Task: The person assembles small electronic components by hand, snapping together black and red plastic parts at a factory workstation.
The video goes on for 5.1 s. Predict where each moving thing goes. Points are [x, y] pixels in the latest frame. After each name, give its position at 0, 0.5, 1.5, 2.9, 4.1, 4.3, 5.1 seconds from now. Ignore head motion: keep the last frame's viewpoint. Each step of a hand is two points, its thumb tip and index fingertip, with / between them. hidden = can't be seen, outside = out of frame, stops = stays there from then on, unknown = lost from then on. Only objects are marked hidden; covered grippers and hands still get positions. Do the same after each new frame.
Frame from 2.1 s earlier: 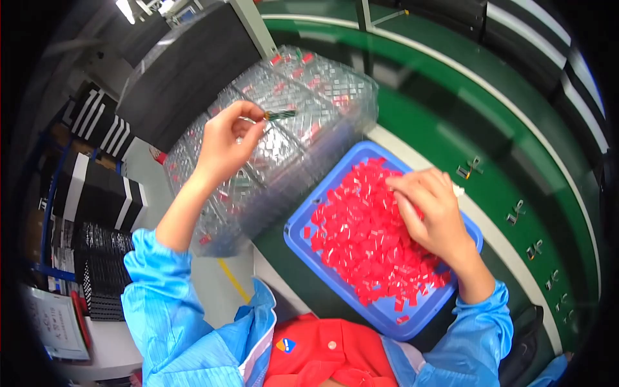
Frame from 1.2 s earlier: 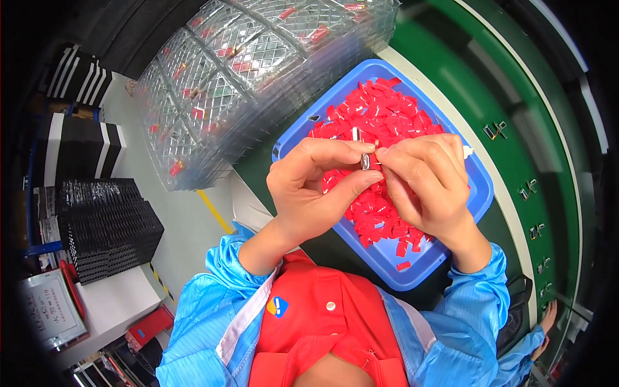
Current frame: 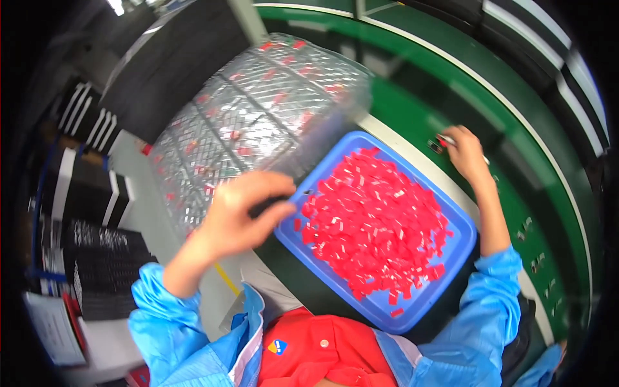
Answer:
small circuit board assembly: [440, 144] [495, 229] stops
small circuit board assembly: hidden hidden [341, 207] [349, 202] [457, 183] stops
white pen-shaped tool: [451, 141] [420, 170] [426, 202] [382, 190] hidden hidden hidden
left hand: [290, 207]/[290, 190] [258, 47]/[259, 44] [342, 225]/[329, 207] [340, 221]/[317, 205] [320, 137]/[326, 126] [329, 217]/[327, 185] [338, 225]/[316, 214]
right hand: [452, 142]/[447, 134] [416, 165]/[411, 153] [364, 221]/[357, 210] [372, 197]/[360, 175] [402, 178]/[390, 155] [368, 207]/[358, 193] [367, 211]/[362, 204]

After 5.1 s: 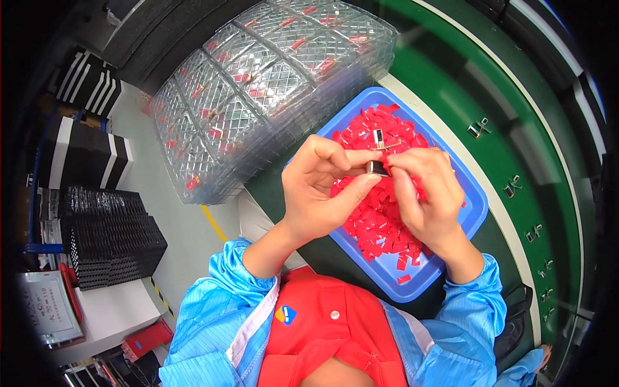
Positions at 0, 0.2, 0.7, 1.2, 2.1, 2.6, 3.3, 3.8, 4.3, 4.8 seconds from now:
small circuit board assembly: [379, 155] [370, 153] [380, 185] [370, 185] [412, 134] [428, 130] [450, 155] [468, 109] [471, 136] [513, 186]
clear plastic compartment tray: [256, 77] [256, 77] [256, 77] [256, 77] [256, 77] [256, 77] [256, 77] [256, 77] [256, 77] [191, 61]
white pen-shaped tool: hidden [413, 150] [409, 131] [416, 143] [431, 174] [431, 188] [433, 214] [489, 143] [497, 174] [501, 207]
left hand: [365, 179]/[345, 163] [360, 176]/[336, 161] [341, 146]/[335, 134] [355, 192]/[365, 179] [381, 171]/[386, 123] [393, 171]/[403, 136] [373, 164]/[375, 155] [374, 183]/[376, 173] [236, 151]/[228, 145] [161, 115]/[167, 116]
right hand: [397, 169]/[395, 158] [402, 155]/[396, 131] [406, 135]/[392, 117] [393, 181]/[383, 168] [420, 141]/[399, 129] [446, 124]/[419, 126] [467, 151]/[453, 164] [465, 118]/[456, 113] [487, 150]/[478, 135] [446, 190]/[444, 177]

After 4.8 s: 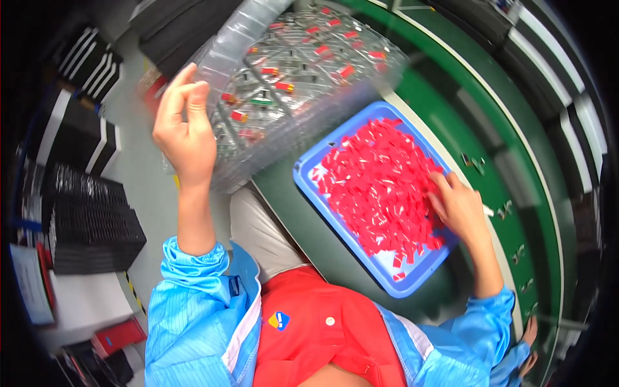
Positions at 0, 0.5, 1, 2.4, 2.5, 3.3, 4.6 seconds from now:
small circuit board assembly: hidden hidden hidden [221, 157] [223, 156] [394, 161] [467, 155]
clear plastic compartment tray: [232, 44] [121, 275] [241, 295] hidden hidden hidden hidden
white pen-shaped tool: [486, 210] hidden hidden hidden hidden [458, 177] hidden
left hand: [199, 82]/[201, 86] [134, 331]/[139, 322] [232, 338]/[241, 337] [217, 168]/[215, 156] [217, 167]/[217, 155] [391, 180]/[387, 156] [364, 108]/[366, 99]
right hand: [437, 195]/[436, 183] [460, 166]/[460, 159] [456, 146]/[462, 146] [427, 186]/[415, 172] [427, 185]/[415, 171] [404, 181]/[406, 169] [478, 152]/[479, 142]

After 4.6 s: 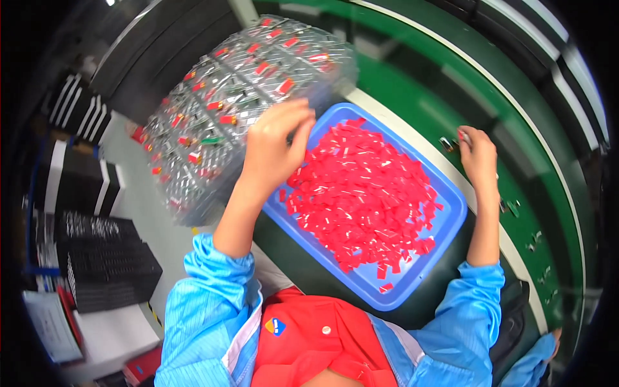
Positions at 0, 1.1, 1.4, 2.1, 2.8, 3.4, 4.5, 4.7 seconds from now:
small circuit board assembly: [449, 144] [524, 226] stops
small circuit board assembly: hidden [315, 78] [319, 71] [306, 91] [355, 172] [360, 172] [459, 149] [459, 149]
small circuit board assembly: [229, 119] [229, 119] [229, 119] [229, 119] [229, 119] [229, 119] [310, 130] [350, 161]
left hand: [306, 123]/[306, 113] [301, 75]/[292, 73] [306, 66]/[295, 62] [302, 101]/[303, 93] [355, 194]/[347, 167] [357, 193]/[342, 182] [296, 153]/[293, 138] [337, 175]/[336, 163]
right hand: [461, 138]/[461, 127] [394, 158]/[387, 142] [397, 155]/[388, 141] [399, 160]/[389, 142] [374, 194]/[370, 177] [371, 187]/[371, 177] [401, 136]/[394, 116] [386, 166]/[379, 149]

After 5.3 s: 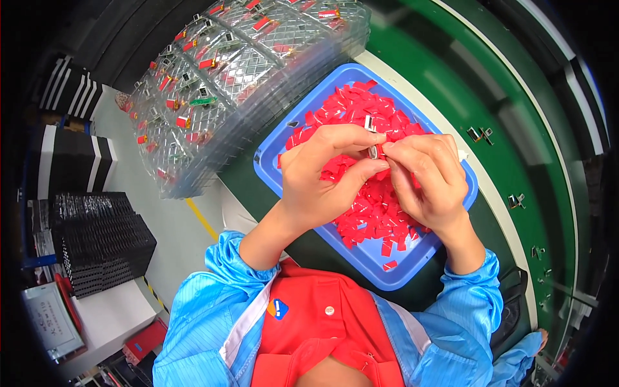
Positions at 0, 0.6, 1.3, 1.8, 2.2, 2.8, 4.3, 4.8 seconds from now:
small circuit board assembly: [372, 138] [384, 132] [457, 97] [493, 121] stops
small circuit board assembly: [329, 14] [329, 14] [329, 14] [377, 68] [389, 118] [385, 121] [474, 128] [474, 128]
small circuit board assembly: [201, 102] [201, 102] [201, 102] [201, 102] [201, 102] [201, 102] [200, 112] [362, 115]
white pen-shaped tool: [461, 155] [411, 131] [480, 116] hidden hidden hidden hidden hidden
left hand: [374, 160]/[368, 132] [370, 154]/[343, 140] [377, 53]/[377, 44] [355, 71]/[355, 58] [380, 143]/[366, 114] [379, 144]/[352, 140] [202, 117]/[198, 105] [359, 143]/[349, 113]
right hand: [391, 160]/[392, 149] [400, 139]/[397, 119] [458, 102]/[455, 95] [433, 98]/[426, 73] [401, 139]/[400, 126] [400, 139]/[401, 127] [420, 116]/[405, 94] [388, 139]/[386, 126]

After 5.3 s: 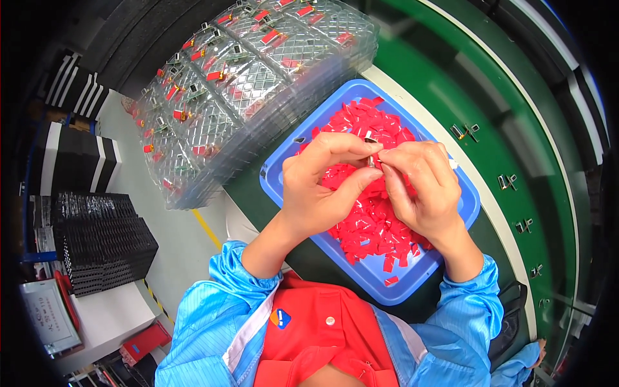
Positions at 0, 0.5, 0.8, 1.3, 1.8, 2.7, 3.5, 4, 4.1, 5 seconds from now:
small circuit board assembly: [371, 151] [369, 153] [373, 151] [379, 136] [442, 106] [481, 137] stops
small circuit board assembly: [215, 75] [215, 75] [215, 75] [215, 75] [215, 75] [386, 157] [390, 158] [389, 151] [387, 146] [451, 104]
white pen-shaped tool: hidden [461, 165] [453, 169] [401, 138] [497, 143] [459, 170] [463, 166] [414, 150] [406, 148] hidden
left hand: [367, 172]/[364, 146] [366, 170]/[353, 144] [363, 170]/[346, 153] [362, 151]/[344, 130] [232, 98]/[234, 81] [370, 176]/[372, 149] [372, 179]/[370, 144] [367, 168]/[353, 137] [366, 161]/[355, 131] [352, 122]/[356, 106]
right hand: [385, 169]/[384, 156] [387, 172]/[387, 160] [389, 169]/[386, 159] [398, 141]/[391, 123] [453, 117]/[448, 109] [395, 173]/[393, 161] [399, 177]/[397, 167] [406, 156]/[406, 133] [396, 151]/[391, 130] [410, 144]/[403, 117]

